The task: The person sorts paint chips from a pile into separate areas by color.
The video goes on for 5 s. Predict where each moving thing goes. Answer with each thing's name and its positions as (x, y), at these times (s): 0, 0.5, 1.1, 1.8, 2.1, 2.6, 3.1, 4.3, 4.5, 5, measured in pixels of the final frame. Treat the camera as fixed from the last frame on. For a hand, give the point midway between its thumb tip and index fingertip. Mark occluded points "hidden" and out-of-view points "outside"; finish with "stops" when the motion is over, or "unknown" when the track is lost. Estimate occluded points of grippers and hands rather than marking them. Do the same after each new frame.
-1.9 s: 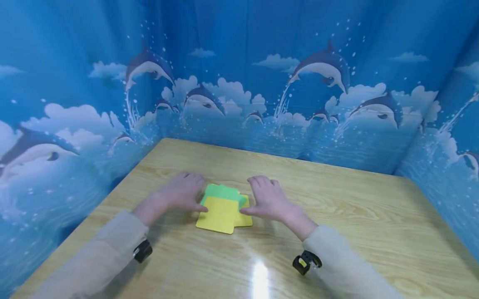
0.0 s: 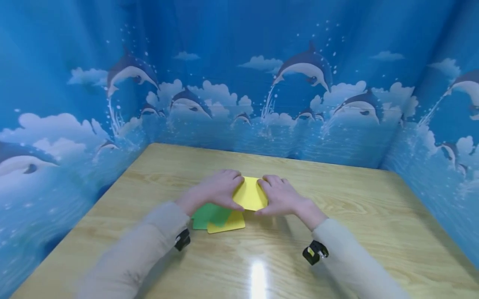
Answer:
yellow paint chip: (250, 194) (288, 194) (294, 199) (295, 195) stops
green paint chip: (218, 214) (218, 214) (218, 214) (218, 214) (218, 214) (223, 208) (221, 209) (260, 204) (272, 209) (293, 226)
left hand: (242, 195) (277, 195) (285, 202) (251, 190) (230, 195) (211, 207) (213, 209) (252, 210) (264, 215) (282, 235)
right hand: (256, 197) (288, 198) (293, 202) (270, 187) (246, 195) (222, 211) (221, 216) (265, 211) (277, 217) (295, 235)

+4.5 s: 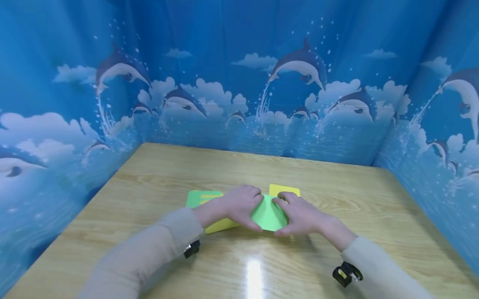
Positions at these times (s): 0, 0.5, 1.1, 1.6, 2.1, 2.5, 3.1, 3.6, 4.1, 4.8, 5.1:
green paint chip: (269, 213) (289, 231) (294, 230) stops
yellow paint chip: (220, 224) (220, 224) (220, 224) (220, 224) (220, 224) (220, 224) (222, 215) (223, 215) (229, 208) (256, 203) (272, 199)
left hand: (260, 215) (278, 234) (280, 233) (275, 224) (235, 208) (215, 212) (213, 217) (215, 215) (220, 208) (246, 203) (261, 200)
right hand: (273, 217) (291, 234) (294, 232) (286, 222) (257, 206) (235, 207) (226, 212) (226, 212) (232, 208) (258, 204) (272, 201)

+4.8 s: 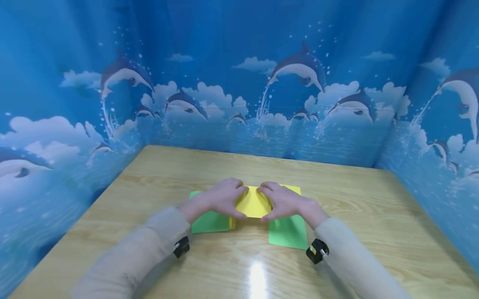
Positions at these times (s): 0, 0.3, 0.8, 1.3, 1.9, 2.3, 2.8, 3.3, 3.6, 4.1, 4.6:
yellow paint chip: (253, 203) (269, 199) (287, 193) (291, 196) (290, 198) (288, 197) stops
left hand: (246, 204) (260, 201) (277, 193) (282, 195) (283, 198) (279, 194) (249, 185) (228, 195) (218, 198) (206, 214) (206, 217)
right hand: (258, 204) (271, 201) (288, 195) (291, 198) (290, 199) (289, 196) (274, 188) (245, 197) (231, 204) (220, 216) (222, 216)

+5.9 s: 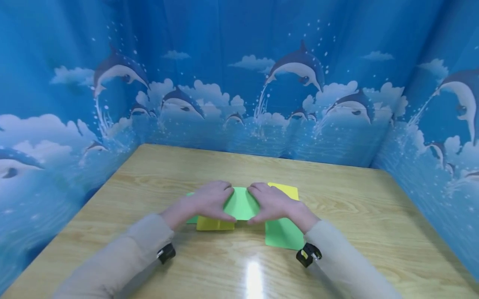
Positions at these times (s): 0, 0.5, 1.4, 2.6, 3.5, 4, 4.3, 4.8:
green paint chip: (241, 204) (259, 209) (284, 229) stops
left hand: (234, 207) (252, 212) (274, 232) (276, 233) (235, 209) (210, 211) (209, 215) (210, 215)
right hand: (247, 204) (266, 210) (289, 229) (288, 230) (253, 203) (227, 208) (223, 213) (222, 214)

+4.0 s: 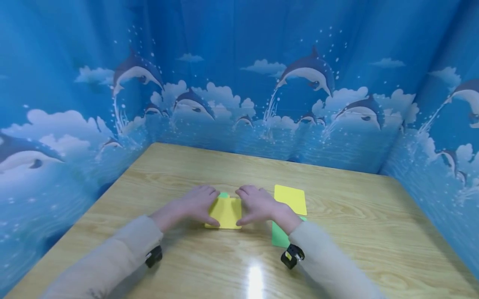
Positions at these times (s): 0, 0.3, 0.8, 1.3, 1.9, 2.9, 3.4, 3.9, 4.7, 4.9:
yellow paint chip: (225, 213) (223, 213) (225, 211) (224, 210) (232, 205) (285, 191) (296, 193) stops
left hand: (219, 209) (217, 213) (218, 213) (219, 212) (223, 210) (269, 197) (282, 197) (283, 200) (277, 193) (268, 191)
right hand: (236, 207) (231, 212) (230, 213) (229, 214) (236, 209) (286, 197) (296, 197) (297, 199) (294, 192) (287, 188)

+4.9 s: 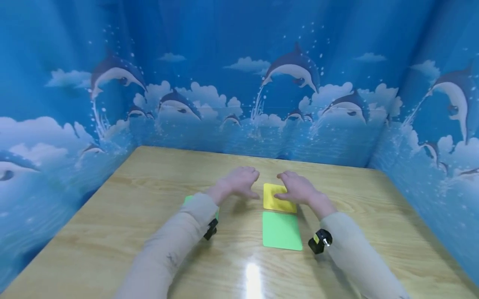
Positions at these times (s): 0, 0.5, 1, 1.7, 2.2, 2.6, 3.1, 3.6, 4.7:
green paint chip: (190, 200) (190, 200) (190, 200) (195, 214) (197, 211) (196, 209) (205, 204) (230, 202) (273, 221)
left hand: (257, 190) (225, 194) (199, 204) (192, 213) (194, 212) (195, 209) (201, 206) (220, 203) (265, 226)
right hand: (275, 187) (244, 191) (218, 200) (208, 213) (207, 212) (207, 211) (214, 206) (234, 202) (278, 224)

